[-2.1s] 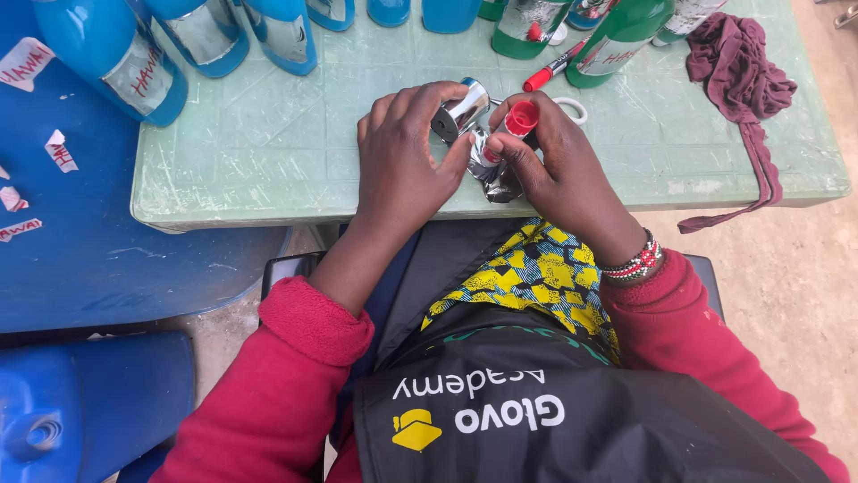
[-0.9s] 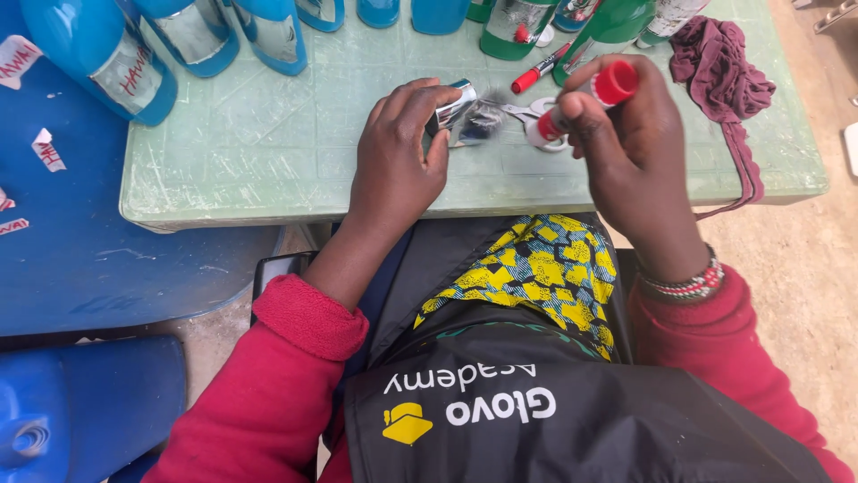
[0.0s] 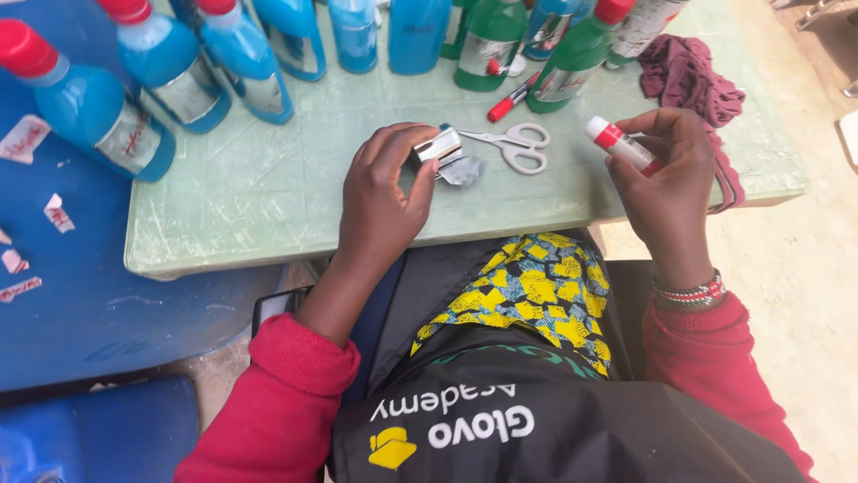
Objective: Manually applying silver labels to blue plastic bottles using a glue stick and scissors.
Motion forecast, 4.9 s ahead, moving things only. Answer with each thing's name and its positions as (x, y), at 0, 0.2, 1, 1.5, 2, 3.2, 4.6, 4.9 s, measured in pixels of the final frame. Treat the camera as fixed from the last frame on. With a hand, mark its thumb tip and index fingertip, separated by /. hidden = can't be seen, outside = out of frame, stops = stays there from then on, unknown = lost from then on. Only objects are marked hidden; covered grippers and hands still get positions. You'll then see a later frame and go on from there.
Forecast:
roll of silver label foil: (437, 148) (443, 142) (439, 154) (483, 167) (499, 179) (471, 176) (453, 188) (458, 196)
red and white glue stick: (623, 146) (600, 137) (590, 129) stops
left hand: (429, 162)/(434, 131) (438, 156)/(437, 120) (444, 174)/(423, 130) (486, 187)/(458, 157) (493, 199)/(464, 177) (460, 186)/(438, 179) (478, 193)/(440, 156) (490, 210)/(449, 168)
right hand: (613, 159)/(635, 129) (591, 153)/(599, 121) (588, 149)/(605, 101) (568, 165)/(565, 159) (515, 216)/(545, 202) (589, 181)/(588, 177) (546, 186)/(547, 183) (548, 186)/(553, 181)

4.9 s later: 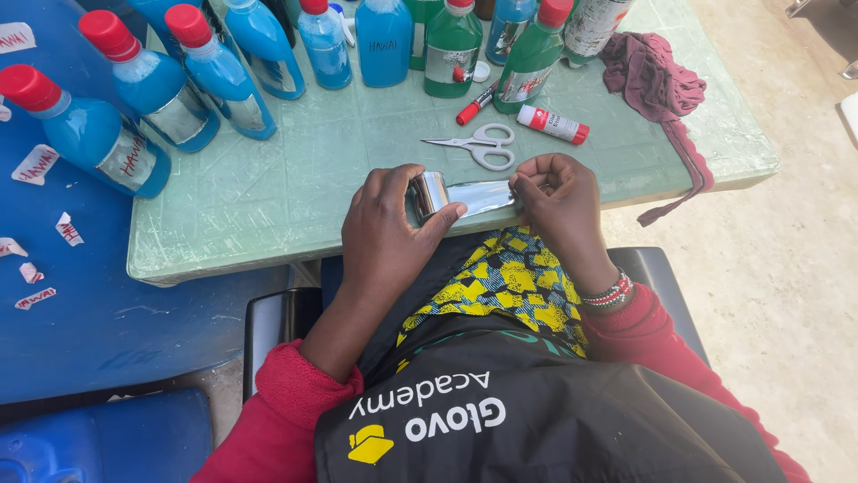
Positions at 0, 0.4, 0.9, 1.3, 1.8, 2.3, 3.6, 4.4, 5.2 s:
roll of silver label foil: (429, 193) (431, 197) (426, 192) (407, 190) (405, 192) (410, 188) (423, 200) stops
red and white glue stick: (552, 125) (552, 125) (552, 125) (552, 125) (552, 125) (547, 124) (529, 169) (519, 186) (518, 189)
left hand: (455, 203)/(416, 168) (467, 211)/(423, 168) (462, 210)/(424, 169) (438, 200)/(400, 156) (437, 204)/(401, 158) (444, 202)/(413, 155) (456, 213)/(431, 165) stops
right hand: (514, 179)/(519, 175) (561, 143)/(583, 103) (559, 143)/(569, 124) (511, 197)/(516, 202) (497, 201)/(502, 191) (559, 140)/(561, 112) (497, 191)/(513, 185) (503, 194)/(508, 186) (496, 200)/(506, 192)

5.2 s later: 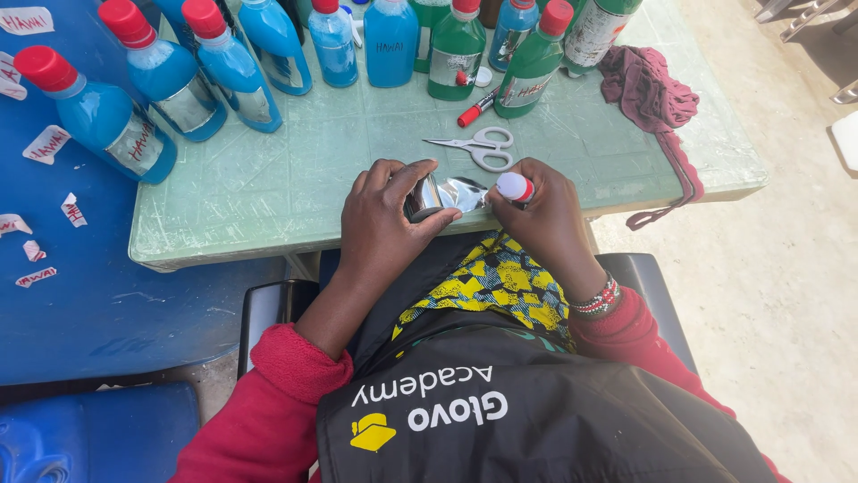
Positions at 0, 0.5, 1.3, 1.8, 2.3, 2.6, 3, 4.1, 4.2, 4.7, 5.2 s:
roll of silver label foil: (424, 196) (425, 195) (428, 196) (435, 195) (433, 196) (433, 196) (439, 180) (435, 159) (438, 159) (437, 157) (444, 165)
red and white glue stick: (516, 188) (522, 182) (531, 188) (504, 198) (516, 184) (530, 179) (552, 172) (563, 141) (556, 139) (502, 192) (534, 119)
left hand: (455, 208)/(432, 161) (453, 207)/(432, 160) (454, 207)/(434, 159) (457, 211)/(438, 161) (457, 211)/(440, 160) (457, 210)/(440, 156) (467, 200)/(453, 136) (443, 187)/(450, 124) (443, 190)/(456, 127) (443, 180)/(452, 128) (444, 191)/(455, 144)
right hand: (495, 198)/(505, 190) (504, 192)/(517, 183) (499, 178)/(512, 189) (476, 194)/(486, 196) (499, 187)/(508, 189) (487, 183)/(508, 196) (503, 165)/(506, 185) (525, 152)/(530, 148) (517, 150)/(527, 151) (467, 201)/(483, 204) (503, 126)/(536, 126)

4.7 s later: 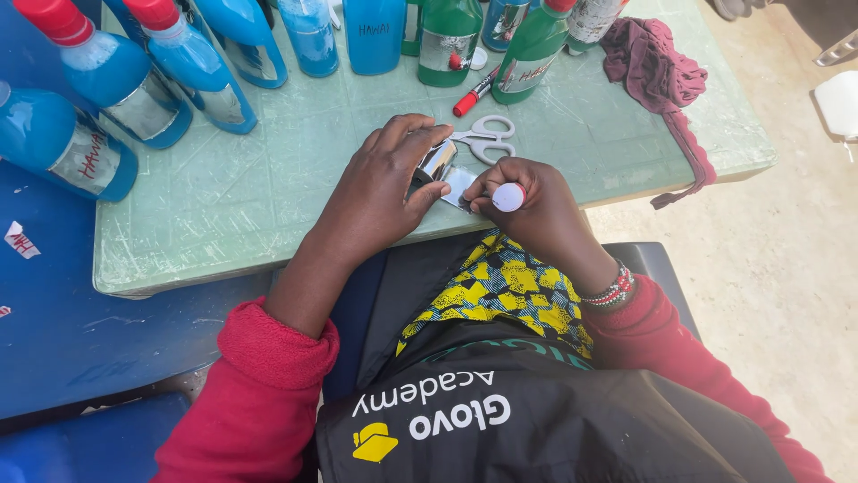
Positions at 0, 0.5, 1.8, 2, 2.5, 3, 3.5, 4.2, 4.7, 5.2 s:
roll of silver label foil: (436, 160) (444, 168) (440, 158) (443, 162) (448, 164) (443, 180) (443, 195) (445, 196) (461, 192) (461, 196)
red and white glue stick: (511, 197) (541, 112) (591, 222) (579, 235) (548, 267) (573, 241) (521, 248) (521, 248) (541, 225) (526, 132)
small white-handled scissors: (471, 137) (471, 137) (550, 203) (543, 214) (517, 238) (541, 213) (497, 226) (504, 223) (523, 207) (505, 137)
left hand: (444, 185)/(452, 127) (445, 196)/(456, 145) (457, 199)/(462, 185) (460, 214)/(469, 198) (441, 203)/(479, 162) (444, 207)/(444, 144) (448, 217)/(441, 161) (447, 224)/(450, 166) (453, 217)/(462, 184) (454, 219)/(463, 188)
right hand: (471, 205)/(489, 210) (505, 119)/(541, 118) (557, 224)/(554, 199) (554, 235)/(550, 209) (525, 278)/(525, 234) (547, 252)/(559, 209) (509, 264)/(514, 229) (509, 263)/(521, 229) (529, 244)/(543, 218) (523, 155)/(529, 139)

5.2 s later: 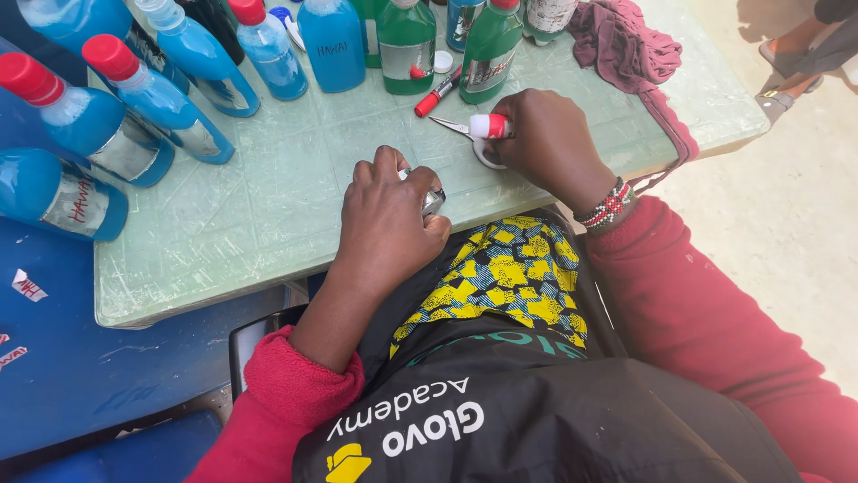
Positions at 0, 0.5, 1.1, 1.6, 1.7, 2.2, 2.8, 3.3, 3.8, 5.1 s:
roll of silver label foil: (429, 197) (424, 198) (393, 198) (383, 200) (378, 201) (388, 201) (396, 191) (406, 185) stops
red and white glue stick: (491, 126) (459, 172) (480, 148) (478, 152) (478, 151) (480, 147) (489, 142) (490, 123) (461, 174) (504, 101)
small white-handled scissors: (472, 133) (445, 132) stops
left hand: (424, 220)/(431, 189) (423, 222)/(433, 184) (391, 225)/(388, 147) (410, 211)/(374, 168) (405, 208)/(371, 164) (388, 217)/(411, 176) (397, 193)/(406, 187) (401, 192)/(411, 169) (396, 194)/(410, 180) (400, 196)/(419, 183)
right hand: (490, 149)/(495, 132) (446, 192)/(459, 176) (462, 170)/(475, 161) (462, 170)/(480, 157) (464, 170)/(482, 157) (466, 162)/(484, 150) (475, 158)/(489, 141) (469, 155)/(464, 117) (447, 190)/(451, 171) (488, 127)/(502, 111)

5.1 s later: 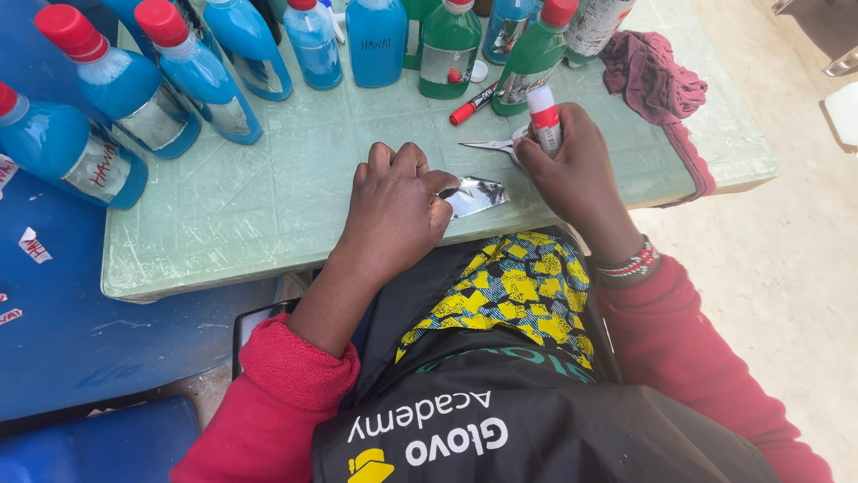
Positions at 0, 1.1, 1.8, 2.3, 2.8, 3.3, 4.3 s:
red and white glue stick: (544, 121) (491, 157) (536, 131) (466, 170) (470, 162) (501, 150) (462, 181)
left hand: (432, 202)/(451, 190) (429, 204)/(449, 186) (434, 203)/(445, 188) (439, 202)/(447, 176) (427, 209)/(431, 145) (427, 208)/(443, 191) (431, 208)/(442, 188)
right hand: (525, 144)/(540, 130) (486, 164)/(495, 125) (518, 140)/(535, 109) (450, 186)/(458, 142) (464, 172)/(466, 129) (497, 161)/(501, 121) (455, 197)/(453, 151)

